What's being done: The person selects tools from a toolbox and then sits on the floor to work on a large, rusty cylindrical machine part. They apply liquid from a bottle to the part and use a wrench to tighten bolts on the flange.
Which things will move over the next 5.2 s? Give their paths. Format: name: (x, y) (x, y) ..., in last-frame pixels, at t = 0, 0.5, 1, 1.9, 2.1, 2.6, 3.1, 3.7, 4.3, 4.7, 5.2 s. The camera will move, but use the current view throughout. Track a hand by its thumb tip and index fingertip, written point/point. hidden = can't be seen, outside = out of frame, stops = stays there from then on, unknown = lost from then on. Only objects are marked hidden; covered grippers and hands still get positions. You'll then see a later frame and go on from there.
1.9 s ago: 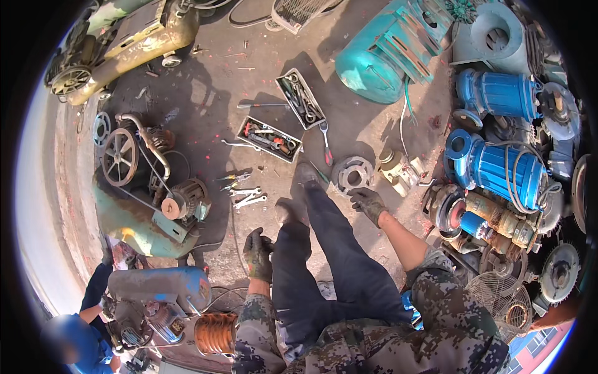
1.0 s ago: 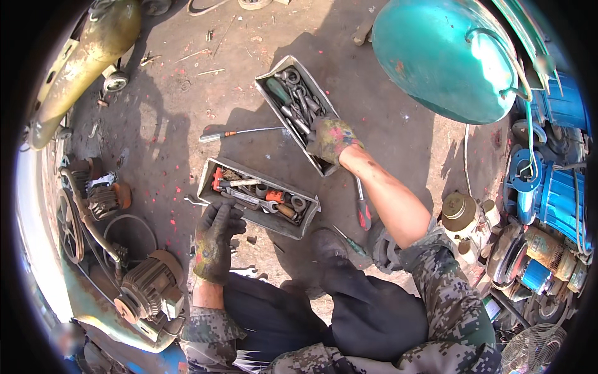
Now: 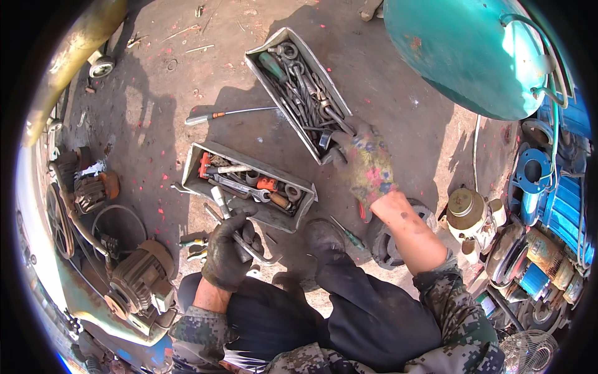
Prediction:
silver socket wrench bars: (234, 229) (232, 233) (229, 232) (222, 238) (226, 236) (213, 237) (219, 231) (219, 233) (220, 241) (216, 245) (234, 229)
green-handled screwdriver: (273, 67) (273, 67) (273, 67) (291, 97) (297, 106) (313, 130) hidden hidden (331, 80) stops
left hand: (241, 215)/(252, 210) (243, 227)/(251, 218) (240, 220)/(248, 218) (233, 226)/(241, 225) (238, 227)/(245, 226) (224, 227)/(230, 224) (231, 223)/(239, 221) (231, 226)/(239, 225) (232, 232)/(239, 230) (229, 238)/(235, 233) (246, 225)/(252, 220)
right hand: (339, 151)/(341, 133) (346, 129)/(350, 115) (295, 195)/(294, 185) (306, 110)/(301, 99) (290, 86)/(285, 72) (315, 138)/(309, 118) (304, 78)/(294, 70) (309, 80)/(306, 77) (277, 63)/(283, 58) (289, 60)/(291, 57) (290, 81)/(281, 79)

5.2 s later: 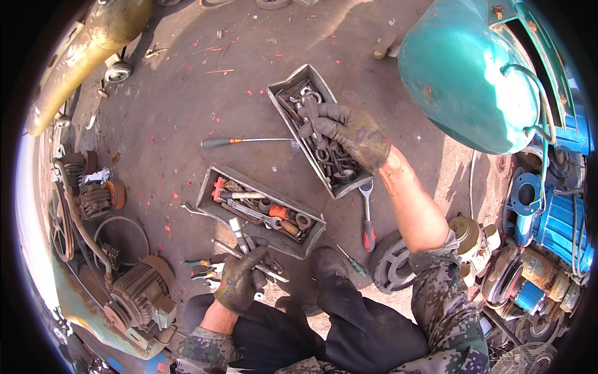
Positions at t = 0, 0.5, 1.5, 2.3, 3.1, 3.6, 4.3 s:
silver socket wrench bars: (248, 254) (253, 242) (318, 125) (318, 125) (318, 125) (318, 125) hidden
short steel thread tap: (312, 117) (293, 201) (298, 238) (220, 353) outside outside outside
left hand: (261, 251)/(266, 247) (269, 236)/(274, 233) (289, 237)/(291, 229) (204, 348)/(218, 344) outside outside outside
right hand: (313, 121)/(303, 117) (301, 212)/(294, 204) (305, 246)/(302, 241) (302, 265)/(295, 255) (425, 336)/(424, 335) (445, 303)/(444, 297) outside

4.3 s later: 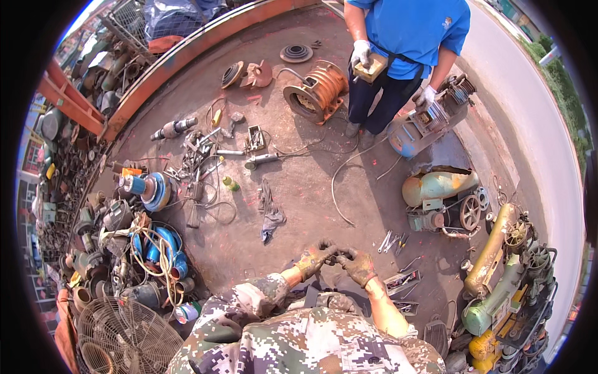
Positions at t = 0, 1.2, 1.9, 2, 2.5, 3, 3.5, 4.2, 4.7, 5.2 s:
short steel thread tap: (336, 252) hidden (251, 150) (252, 152) (295, 155) (301, 158) hidden hidden (234, 154) (251, 144)
corded angle grinder: (263, 160) (263, 160) (263, 160) (263, 160) (263, 160) (257, 159) (231, 149) (211, 180) (215, 158) (215, 158)
left hand: (335, 247)/(335, 250) (218, 214)/(221, 217) (248, 148)/(254, 161) (250, 150)/(255, 161) (263, 163)/(265, 177) (261, 161)/(264, 163) (231, 147)/(233, 149) (213, 182)/(206, 183) (227, 166)/(224, 162) (193, 170)/(195, 168)
right hand: (339, 259)/(340, 251) (280, 137)/(283, 142) (249, 154)/(250, 158) (251, 154)/(253, 158) (294, 156)/(297, 158) (303, 159)/(305, 157) (289, 159)/(290, 159) (258, 168)/(258, 169) (237, 154)/(236, 154) (255, 143)/(254, 141)

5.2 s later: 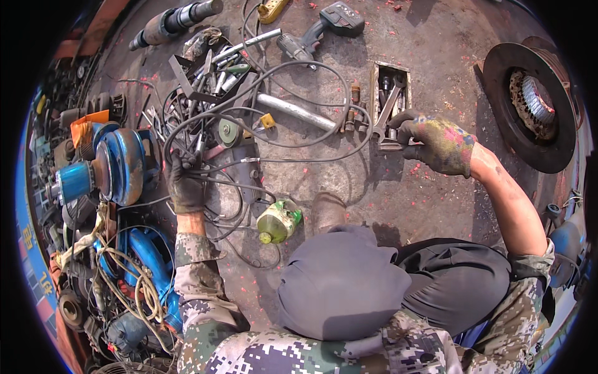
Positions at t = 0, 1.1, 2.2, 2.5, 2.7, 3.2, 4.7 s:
short steel thread tap: (391, 146) (523, 165) (547, 154) (547, 157) (541, 154) hidden (485, 220)
green plastic oil bottle: (278, 222) (326, 166) hidden hidden (490, 166) (482, 199) (491, 244)
left hand: (179, 156)/(186, 150) (288, 137)/(279, 135) (490, 170)/(492, 157) (488, 176)/(494, 169) (490, 166)/(497, 164) (498, 195)/(492, 185) (483, 222)/(480, 223)
right hand: (407, 152)/(406, 141) (517, 167)/(512, 162) (544, 162)/(541, 152) (547, 162)/(544, 155) (537, 156)/(531, 151) (460, 205)/(488, 199) (484, 257)/(503, 246)

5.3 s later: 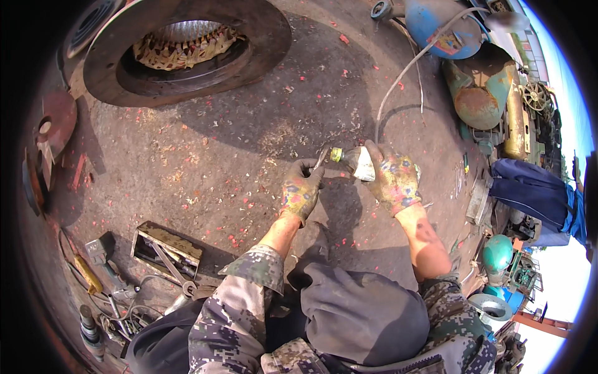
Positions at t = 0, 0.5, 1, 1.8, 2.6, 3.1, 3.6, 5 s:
short steel thread tap: (321, 157) (314, 163) (245, 116) (264, 117) (233, 74) (235, 66) (238, 42) (243, 47)
green plastic oil bottle: (360, 163) (346, 159) (283, 205) (263, 214) stops
left hand: (323, 170)/(319, 165) (314, 170)/(308, 166) (244, 119)/(245, 119) (260, 124)/(257, 119) outside outside outside outside
right hand: (374, 173)/(369, 144) (361, 174)/(358, 139) (310, 208)/(296, 172) (269, 104)/(255, 121) (230, 93)/(225, 100) (231, 81)/(224, 88) (244, 54)/(232, 57) (249, 35)/(230, 45)

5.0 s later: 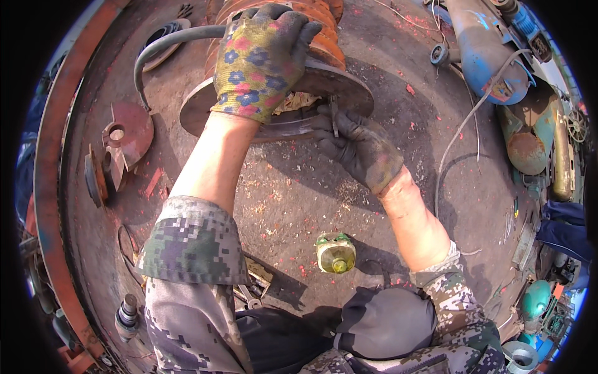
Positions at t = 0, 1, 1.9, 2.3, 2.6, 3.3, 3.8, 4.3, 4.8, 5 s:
green plastic oil bottle: (335, 253) (335, 253) (335, 253) (335, 253) (335, 253) (335, 253) (328, 250) (199, 241) (207, 316) (204, 310)
left hand: (319, 26)/(307, 18) (316, 26)/(303, 23) (315, 27)/(300, 29) (318, 25)/(302, 26) (318, 27)/(308, 22) (228, 280)/(223, 276) (228, 270)/(222, 266) (225, 288)/(212, 283) (255, 322)/(242, 316) (254, 315)/(237, 307)
right hand: (341, 109)/(323, 112) (335, 113)/(325, 117) (341, 111)/(326, 122) (348, 122)/(331, 133) (343, 122)/(338, 134) (346, 180)/(350, 157) (348, 260)/(335, 243) (204, 246)/(189, 238) (202, 320)/(191, 313) (202, 315)/(189, 309)

